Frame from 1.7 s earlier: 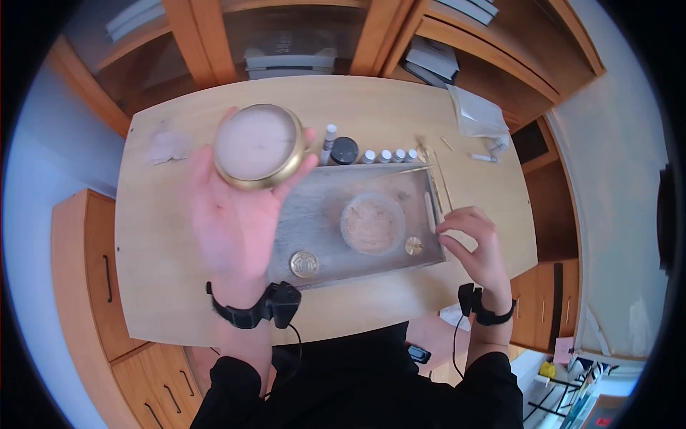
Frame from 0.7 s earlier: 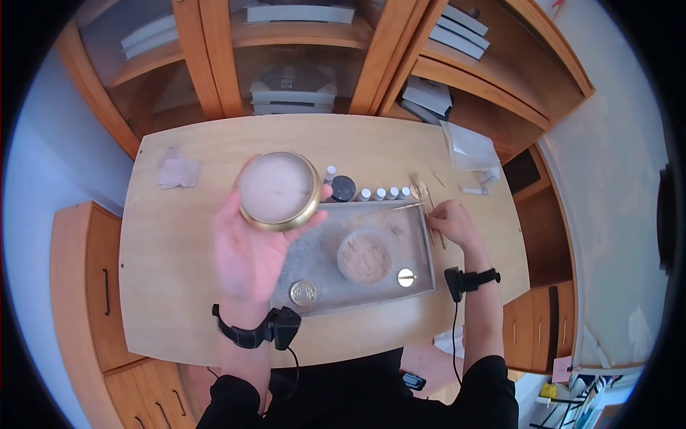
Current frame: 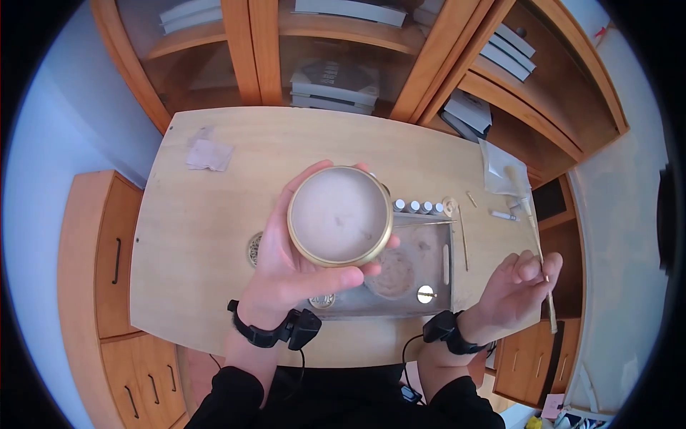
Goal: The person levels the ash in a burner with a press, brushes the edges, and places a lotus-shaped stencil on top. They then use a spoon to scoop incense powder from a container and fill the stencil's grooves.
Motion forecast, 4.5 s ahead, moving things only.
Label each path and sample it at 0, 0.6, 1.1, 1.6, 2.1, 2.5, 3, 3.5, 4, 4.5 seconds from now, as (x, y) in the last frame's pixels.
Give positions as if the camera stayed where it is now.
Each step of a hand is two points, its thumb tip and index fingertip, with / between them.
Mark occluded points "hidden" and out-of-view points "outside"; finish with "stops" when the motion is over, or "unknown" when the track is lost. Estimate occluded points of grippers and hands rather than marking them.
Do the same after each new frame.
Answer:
brass incense burner with ash: (340, 216) (351, 213) (333, 205) (330, 212) (331, 215) (334, 216) (333, 220) (335, 220) (335, 223) (333, 233)
brass-handled brush: (538, 247) (481, 244) (457, 255) (468, 235) (470, 229) (472, 250) (459, 264) (455, 276) (466, 251) (466, 229)
left hand: (360, 274)/(334, 155) (348, 266)/(341, 159) (290, 215)/(332, 156) (239, 211)/(327, 148) (235, 203)/(322, 146) (248, 197)/(324, 145) (247, 197)/(327, 147) (252, 200)/(329, 148) (251, 198)/(333, 150) (251, 192)/(357, 179)
right hand: (553, 284)/(544, 265) (535, 264)/(500, 263) (514, 271)/(483, 266) (515, 249)/(484, 252) (512, 259)/(479, 259) (524, 266)/(490, 264) (497, 281)/(479, 275) (493, 286)/(468, 281) (506, 269)/(479, 264) (506, 253)/(476, 256)

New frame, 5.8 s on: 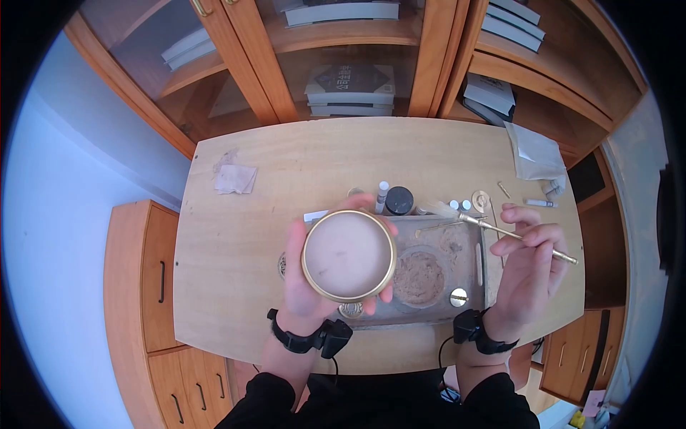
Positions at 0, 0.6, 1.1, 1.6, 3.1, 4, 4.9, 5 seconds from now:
brass incense burner with ash: (348, 256) (363, 273) (361, 288) (355, 287) (357, 285) (354, 282) (354, 279) (359, 283)
brass-handled brush: (498, 231) (503, 251) (496, 280) (493, 292) (472, 265) (481, 284) (486, 269) (490, 246)
left hand: (281, 210)/(366, 195) (334, 337)/(375, 206) (305, 325)/(385, 223) (263, 307)/(393, 233) (271, 241)/(398, 222) (272, 237)/(394, 220) (271, 238)/(393, 219) (278, 241)/(398, 224)
right hand: (551, 242)/(525, 237) (566, 253)/(540, 251) (563, 273)/(529, 271) (556, 288)/(524, 279) (533, 273)/(498, 270) (534, 275)/(500, 276) (541, 266)/(504, 265) (547, 251)/(513, 247)

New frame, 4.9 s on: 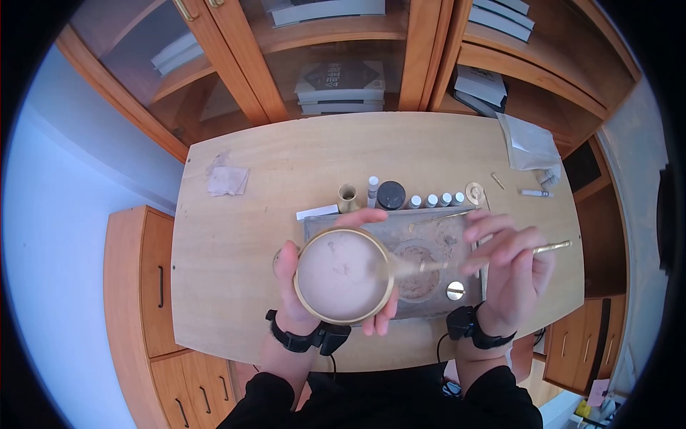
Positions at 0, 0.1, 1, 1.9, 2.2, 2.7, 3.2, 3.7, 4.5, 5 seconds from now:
brass incense burner with ash: (344, 276) (349, 279) (377, 268) (330, 251) (306, 245) (302, 242) (293, 239) (291, 243) (287, 243) (327, 267)
brass-handled brush: (477, 261) (480, 237) (432, 263) (560, 242) (526, 246) (490, 216) (473, 223) stops
round brass lotus stencil: hidden hidden hidden (350, 304) (350, 304) (350, 304) (350, 304) (350, 304) (346, 301) (408, 272)
left hand: (259, 237)/(382, 214) (267, 240)/(387, 219) (325, 285)/(393, 214) (250, 275)/(342, 186) (226, 268)/(313, 179) (215, 251)/(307, 179) (210, 231)/(306, 174) (209, 224)/(308, 184) (202, 229)/(306, 180) (244, 235)/(364, 209)
right hand: (534, 256)/(496, 256) (540, 240)/(505, 238) (472, 286)/(442, 268) (577, 275)/(568, 251) (544, 240)/(534, 223) (492, 226)/(492, 213) (502, 221)/(502, 207) (367, 315)/(352, 304) (357, 307)/(347, 287) (424, 300)/(433, 229)

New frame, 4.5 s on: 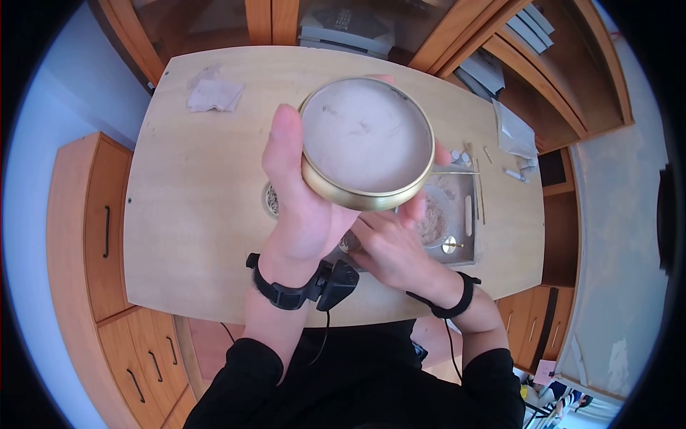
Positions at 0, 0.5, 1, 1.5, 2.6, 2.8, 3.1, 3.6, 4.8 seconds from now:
brass incense burner with ash: (367, 142) (416, 179) (444, 219) (449, 219) (445, 222) (446, 221) (442, 220) (431, 235) (391, 160)
round brass lotus stencil: (348, 243) (511, 193) (458, 211) (457, 218) (459, 223) (458, 223) (455, 222) (432, 235) (385, 153)
left hand: (236, 101)/(395, 79) (326, 112)/(444, 129) (395, 165)/(457, 164) (366, 159)/(470, 175) (399, 164)/(465, 173) (401, 161)/(463, 168) (391, 158)/(461, 171) (390, 141)/(473, 207) (337, 107)/(428, 108)
right hand: (360, 251)/(354, 227) (514, 225)/(549, 155) (483, 238)/(479, 173) (476, 245)/(478, 184) (478, 251)/(485, 186) (474, 250)/(483, 188) (471, 249)/(479, 188) (562, 221)/(582, 172) (486, 197)/(488, 182)

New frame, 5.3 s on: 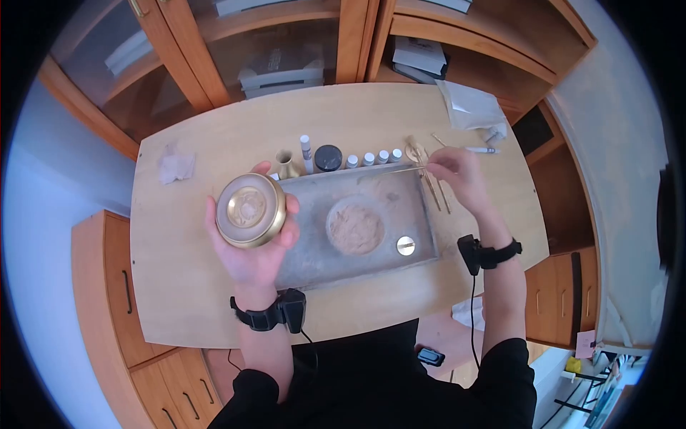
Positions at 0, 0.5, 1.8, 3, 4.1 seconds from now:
brass incense burner with ash: (251, 210) (257, 214) (262, 214) (279, 212) (282, 210)
round brass lotus stencil: (248, 207) (254, 211) (258, 212) (277, 211) (279, 212)
long brass spoon: (442, 190) (442, 190) (438, 186) (397, 191) (391, 210)
left hand: (205, 195)/(268, 161) (211, 197)/(275, 170) (216, 195)/(281, 174) (236, 192)/(293, 176) (239, 184)/(290, 174)
right hand: (428, 170)/(429, 165) (413, 162)/(412, 156) (435, 181)/(442, 180) (405, 191)/(400, 193) (392, 212)/(392, 212)

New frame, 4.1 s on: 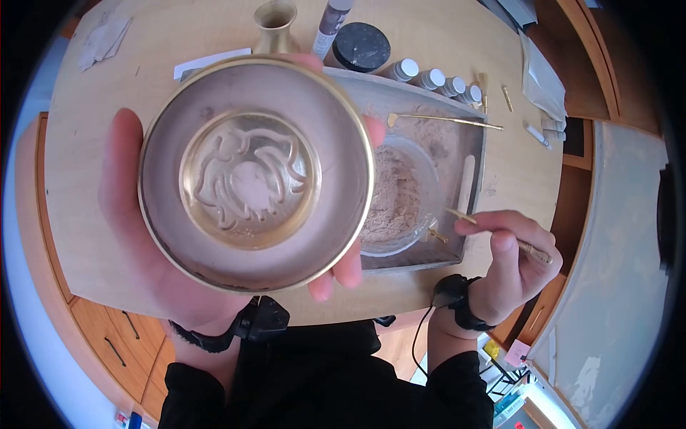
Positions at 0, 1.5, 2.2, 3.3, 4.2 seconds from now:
brass incense burner with ash: (257, 175) (291, 180) (371, 228) (370, 248) (303, 195)
round brass lotus stencil: (250, 179) (291, 177) (374, 222) (373, 244) (303, 188)
long brass spoon: (488, 227) (498, 204) (546, 215) (512, 238) (477, 225)
left hand: (123, 84)/(305, 59) (155, 97)/(323, 80) (278, 117)/(409, 126) (268, 129)/(424, 143) (176, 100)/(341, 68)
right hand: (488, 232)/(479, 221) (555, 203)/(527, 203) (612, 228)/(584, 222) (595, 279)/(556, 254) (494, 225)/(475, 223)

